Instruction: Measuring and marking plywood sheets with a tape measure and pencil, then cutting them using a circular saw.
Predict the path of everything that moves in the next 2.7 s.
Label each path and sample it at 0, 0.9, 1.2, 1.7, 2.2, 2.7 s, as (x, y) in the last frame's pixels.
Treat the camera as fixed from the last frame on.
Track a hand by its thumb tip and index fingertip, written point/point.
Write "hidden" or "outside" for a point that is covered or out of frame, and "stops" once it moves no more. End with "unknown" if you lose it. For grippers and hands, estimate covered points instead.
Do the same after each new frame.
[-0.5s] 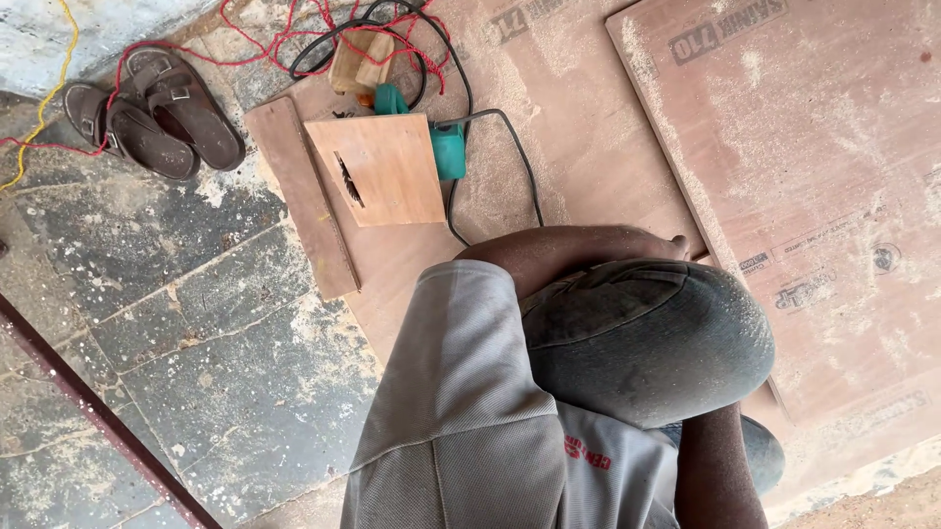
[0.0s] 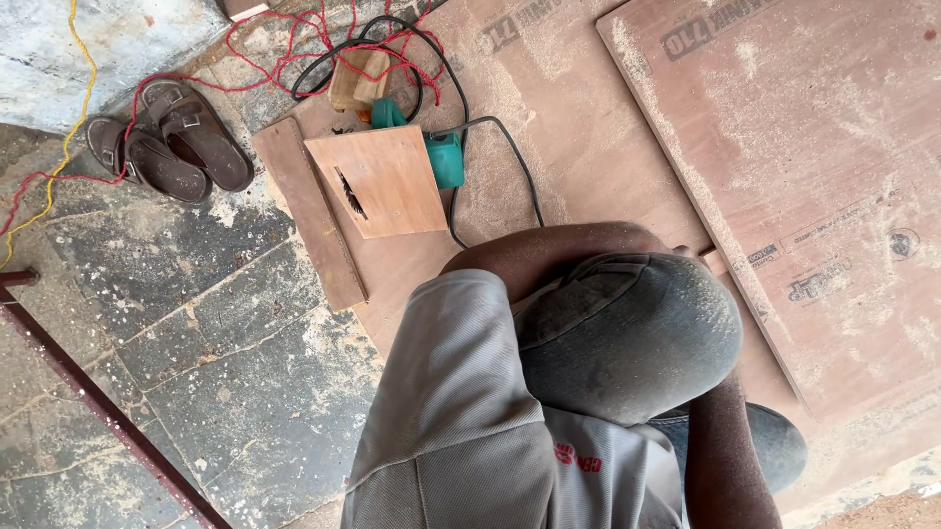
green tape measure: hidden (651, 251) (637, 208) hidden hidden hidden
dark pencil: hidden (584, 203) (557, 186) (357, 38) (313, 34) hidden
left hand: (675, 305)/(678, 263) (642, 244)/(641, 239) (627, 205)/(622, 205) (411, 25)/(405, 24) outside outside
right hand: (658, 302)/(657, 286) (696, 296)/(700, 290) (732, 261)/(732, 255) (573, 139)/(580, 128) (519, 113)/(503, 51) (519, 120)/(507, 57)

